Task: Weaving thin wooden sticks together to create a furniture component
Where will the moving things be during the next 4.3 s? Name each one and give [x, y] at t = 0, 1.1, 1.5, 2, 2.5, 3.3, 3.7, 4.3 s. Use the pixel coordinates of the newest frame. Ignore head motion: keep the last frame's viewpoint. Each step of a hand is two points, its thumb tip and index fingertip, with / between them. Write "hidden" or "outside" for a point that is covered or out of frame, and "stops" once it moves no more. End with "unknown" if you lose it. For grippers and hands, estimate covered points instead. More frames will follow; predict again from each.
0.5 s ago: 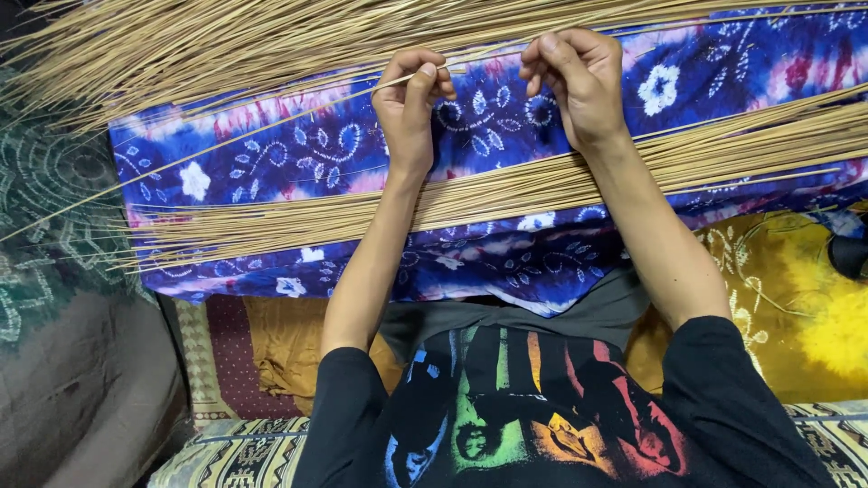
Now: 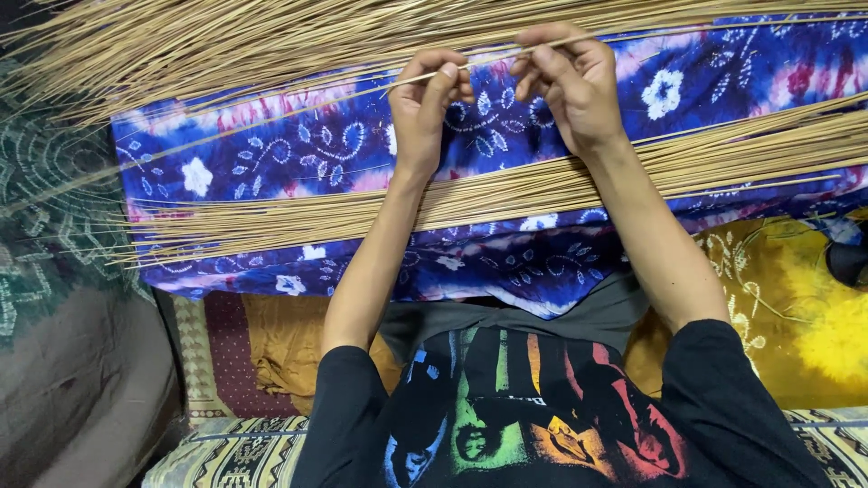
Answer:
thin wooden stick: [461, 66] [486, 46] [492, 44] [498, 48] [495, 83] [521, 132] [523, 146] hidden
left hand: [453, 71]/[462, 58] [436, 59]/[445, 46] [420, 55]/[430, 44] [343, 59]/[353, 51] [365, 117]/[369, 112] [321, 162]/[326, 131] [291, 183]/[301, 179] [271, 190]/[292, 219]
right hand: [534, 53]/[522, 37] [576, 22]/[570, 15] [571, 28]/[568, 20] [587, 31]/[579, 26] [522, 81]/[521, 70] [552, 128]/[555, 124] [684, 119]/[684, 117] [748, 126]/[733, 158]

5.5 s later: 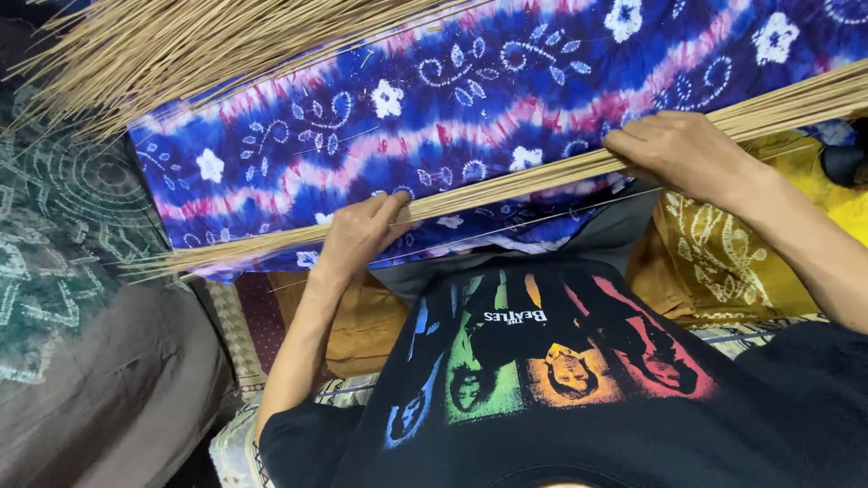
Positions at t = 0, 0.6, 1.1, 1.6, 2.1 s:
bundle of thin wooden sticks: [505, 187] [507, 132] [503, 130] [503, 130] [502, 144]
thin wooden stick: [522, 225] [522, 225] [522, 225] [511, 219] [425, 90]
left hand: [411, 217]/[403, 194] [413, 186]/[392, 148] [450, 209]/[450, 209] [456, 231]/[465, 221] [437, 192]/[419, 148]
right hand: [626, 151]/[622, 146] [587, 133]/[596, 68] [578, 158]/[594, 153] [564, 226]/[547, 215] [578, 149]/[577, 84]

